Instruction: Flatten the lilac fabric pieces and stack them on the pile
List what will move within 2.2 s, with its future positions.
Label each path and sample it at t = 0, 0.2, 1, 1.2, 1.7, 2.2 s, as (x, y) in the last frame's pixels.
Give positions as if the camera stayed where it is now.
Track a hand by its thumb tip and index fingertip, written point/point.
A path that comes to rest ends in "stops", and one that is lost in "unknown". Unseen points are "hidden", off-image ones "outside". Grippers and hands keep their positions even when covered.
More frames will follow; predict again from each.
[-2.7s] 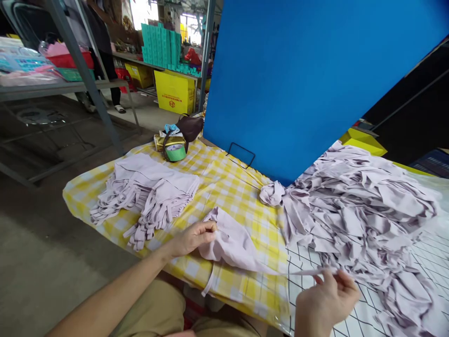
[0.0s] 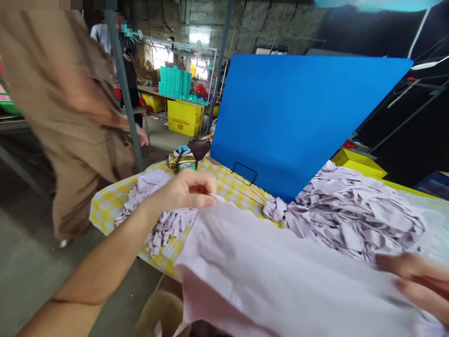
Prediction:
lilac fabric piece with straps: (291, 276) (246, 255) (236, 246) stops
left hand: (215, 202)/(203, 204) (218, 217)/(212, 219) (202, 235)/(209, 235) (198, 233)/(204, 236) (200, 232)/(205, 239) (220, 243)/(228, 230)

